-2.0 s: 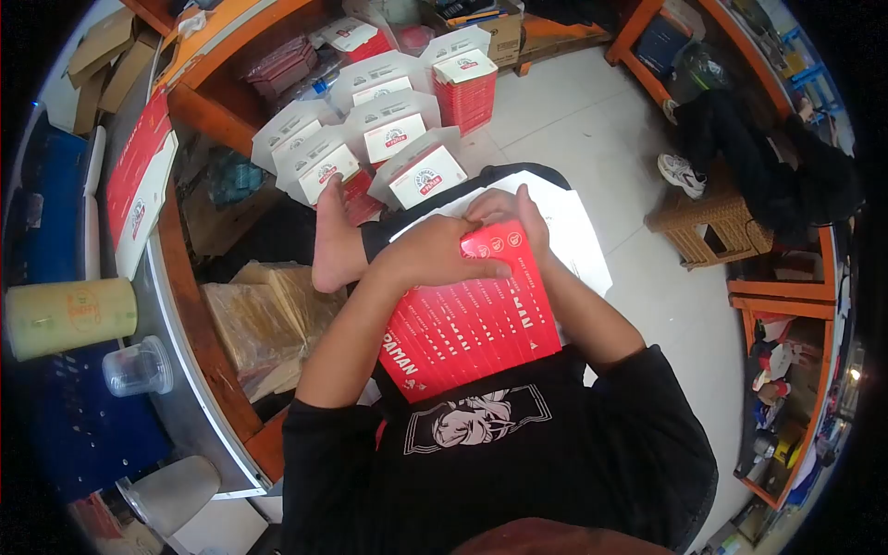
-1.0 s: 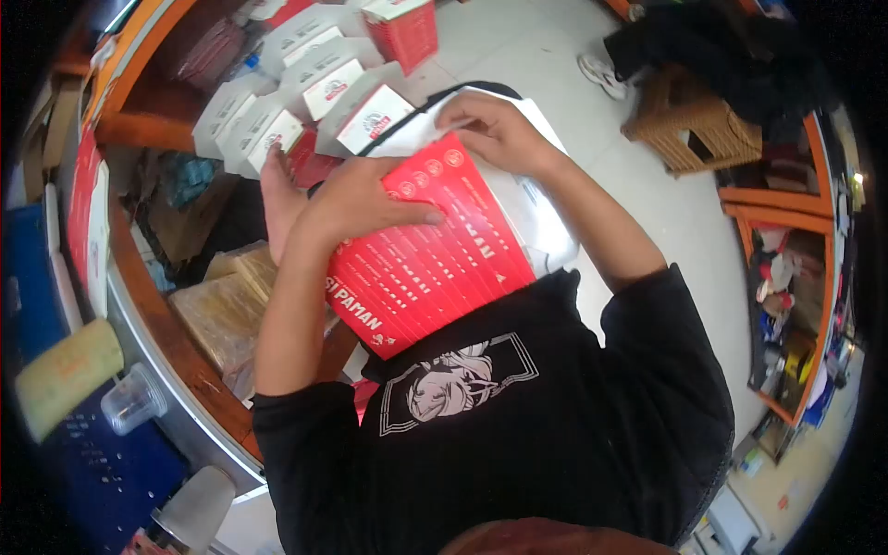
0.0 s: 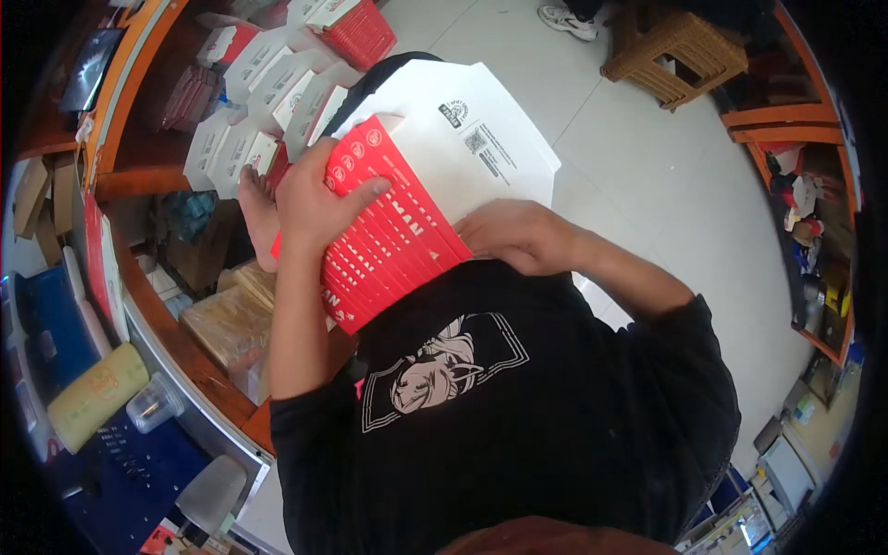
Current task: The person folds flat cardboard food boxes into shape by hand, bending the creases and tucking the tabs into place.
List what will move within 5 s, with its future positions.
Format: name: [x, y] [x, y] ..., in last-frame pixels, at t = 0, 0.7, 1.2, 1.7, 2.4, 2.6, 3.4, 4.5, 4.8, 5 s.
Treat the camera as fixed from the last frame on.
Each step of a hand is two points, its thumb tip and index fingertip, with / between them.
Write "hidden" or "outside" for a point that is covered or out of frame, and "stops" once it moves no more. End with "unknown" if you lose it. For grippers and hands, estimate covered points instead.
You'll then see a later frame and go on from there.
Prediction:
stack of nested red food boxes: [386, 229] [391, 235] [351, 264] [305, 265] [289, 246] [281, 250] [223, 300] stops
red and white cardboard food box: [103, 264] [103, 264] [103, 264] [103, 264] [97, 255] [93, 243] [45, 256] [34, 210] [115, 78] [93, 110]
left hand: [387, 183]/[346, 158] [411, 186]/[357, 160] [356, 149]/[357, 153] [333, 134]/[340, 153] [94, 244]/[104, 258] [69, 267]/[75, 272] [47, 291]/[50, 297] unknown
right hand: [480, 247]/[471, 248] [485, 270]/[472, 257] [480, 128]/[451, 115] [355, 93]/[348, 118] [378, 43]/[367, 90] [368, 39]/[361, 81] [262, 98]/[272, 103] [184, 148]/[94, 120] [217, 29]/[210, 10] outside

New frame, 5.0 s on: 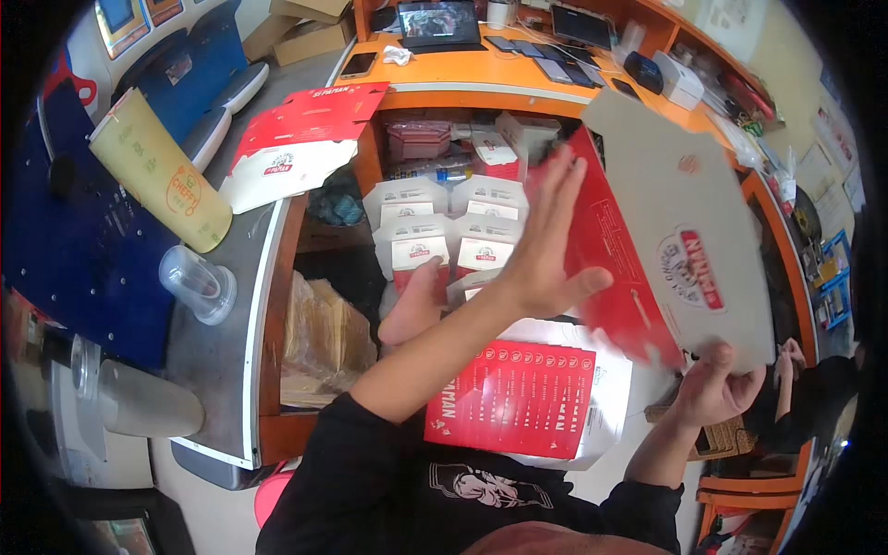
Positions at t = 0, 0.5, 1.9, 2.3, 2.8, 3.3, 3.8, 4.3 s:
red and white cardboard food box: [645, 250] [654, 247] [676, 229] [672, 253] [611, 292] [617, 293] [567, 292] [563, 289]
left hand: [614, 284]/[574, 161] [640, 248]/[629, 200] [601, 295]/[610, 300] [603, 304]/[617, 281] [566, 400]/[559, 398] [561, 390]/[567, 389] [551, 398]/[580, 367] [541, 400]/[562, 384]
right hand: [723, 354]/[739, 340] [769, 308]/[780, 291] [651, 306]/[677, 277] [652, 315]/[656, 281] [620, 372]/[652, 351] [635, 392]/[677, 378] [594, 382]/[605, 360] [586, 381]/[595, 354]

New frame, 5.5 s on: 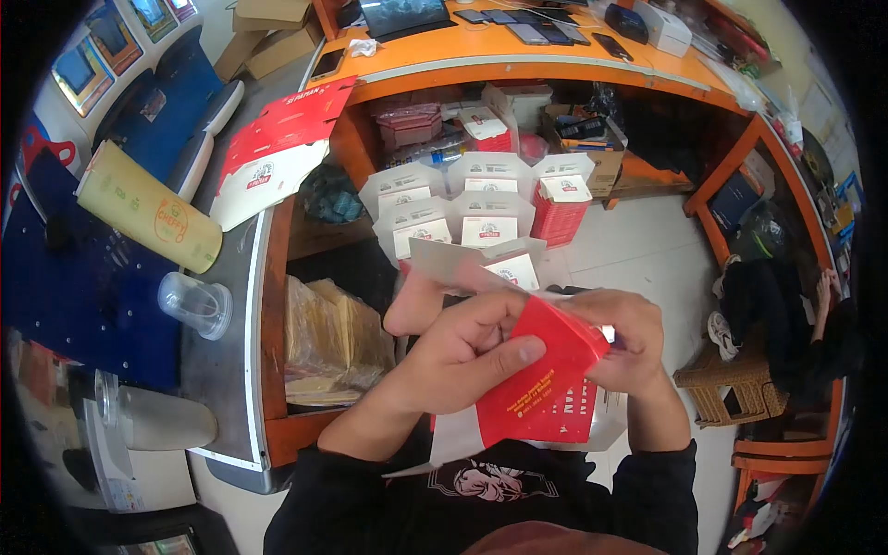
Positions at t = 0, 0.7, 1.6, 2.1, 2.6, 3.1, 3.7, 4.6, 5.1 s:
red and white cardboard food box: [534, 354] [511, 253] [550, 314] [550, 352] [560, 267] [522, 301] [512, 291] [497, 292] [516, 279]
left hand: [528, 343]/[548, 316] [481, 227]/[486, 213] [545, 324]/[551, 262] [520, 322]/[561, 290] [560, 362]/[572, 338] [550, 380]/[557, 370] [550, 356]/[549, 354] [546, 367]/[551, 350] [545, 350]/[559, 332]
right hand: [553, 371]/[558, 305] [549, 356]/[557, 349] [550, 375]/[605, 252] [551, 398]/[607, 269] [643, 250]/[615, 241] [597, 365]/[578, 326] [591, 358]/[582, 338] [585, 365]/[579, 354] [580, 350]/[566, 332]

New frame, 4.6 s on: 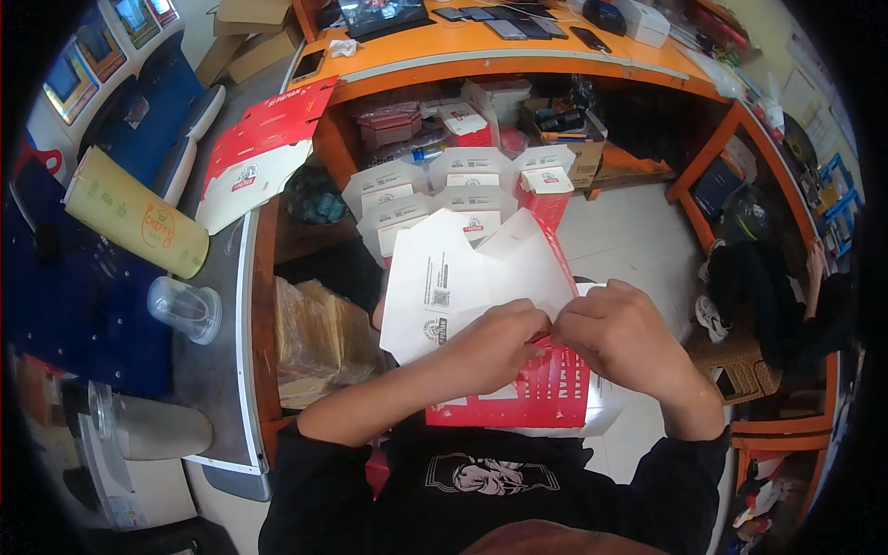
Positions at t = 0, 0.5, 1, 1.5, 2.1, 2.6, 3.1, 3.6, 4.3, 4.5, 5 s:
red and white cardboard food box: [486, 277] [504, 264] [538, 245] [533, 224] [537, 235] [541, 249] [553, 254] [576, 313] [561, 368] [557, 369] [590, 245]
left hand: [538, 350]/[542, 333] [536, 333]/[549, 315] [530, 240]/[552, 224] [548, 245]/[570, 228] [571, 299]/[585, 259] [548, 262]/[567, 251] [559, 281]/[578, 266] [560, 354]/[578, 339] [542, 420]/[568, 397] [528, 426]/[561, 398] [525, 353]/[548, 323]
right hand: [577, 345]/[571, 333] [571, 330]/[557, 311] [542, 314]/[584, 284] [554, 312]/[578, 278] [573, 306]/[588, 309] [575, 334]/[590, 329] [576, 342]/[579, 334] [569, 395]/[628, 318] [575, 397]/[603, 288] [575, 394]/[606, 287] [634, 279]/[596, 266]

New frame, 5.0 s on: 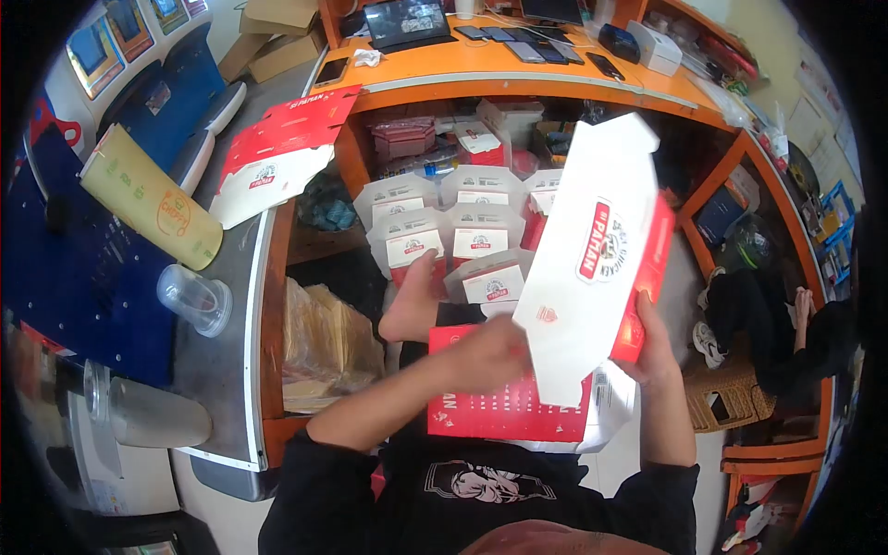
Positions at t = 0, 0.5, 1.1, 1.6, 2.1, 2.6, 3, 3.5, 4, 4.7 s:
red and white cardboard food box: [599, 264] [576, 292] [571, 313] [542, 326] [538, 339] [536, 291] [549, 296] [556, 286] [564, 285] [583, 299]
left hand: [535, 363]/[558, 336] [568, 366]/[584, 354] [494, 287]/[472, 249] [470, 310]/[471, 258] [478, 335]/[480, 273] [492, 370]/[462, 255] [515, 376]/[463, 258] [532, 344]/[463, 255] [534, 343]/[477, 246] [552, 306]/[518, 220]
right hand: [639, 297]/[603, 285] [623, 281]/[576, 281] [625, 330]/[644, 274] [605, 349]/[611, 282] [607, 347]/[600, 291] [620, 367]/[602, 281] [597, 365]/[609, 290] [602, 365]/[594, 312] [605, 362]/[628, 296] [590, 391]/[579, 378]

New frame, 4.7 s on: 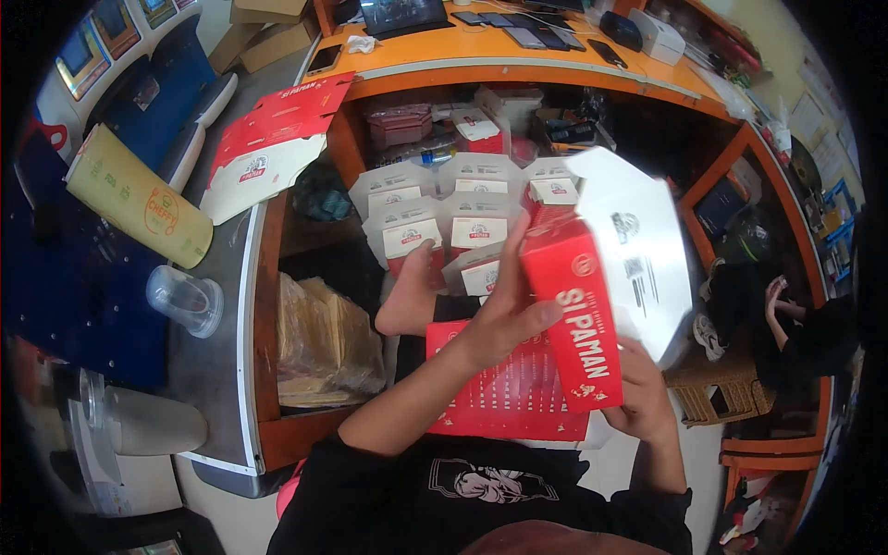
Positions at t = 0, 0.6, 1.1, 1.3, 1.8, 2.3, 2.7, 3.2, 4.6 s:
red and white cardboard food box: [590, 298] [624, 370] [611, 374] [608, 380] [608, 383] [603, 395] [600, 388] [593, 389] [588, 395]
left hand: [559, 307]/[521, 213] [590, 345]/[595, 340] [584, 337]/[588, 335] [586, 340]/[589, 340] [587, 338]/[587, 339] [592, 349]/[592, 347] [580, 346]/[585, 332] [580, 343]/[585, 330] [577, 360]/[550, 347]
right hand: [595, 392]/[584, 380] [594, 430]/[591, 428] [580, 441]/[572, 432] [590, 450]/[575, 432] [601, 337]/[606, 314] [595, 353]/[590, 347] [601, 343]/[590, 332] [593, 338]/[593, 336] [622, 336]/[577, 329]

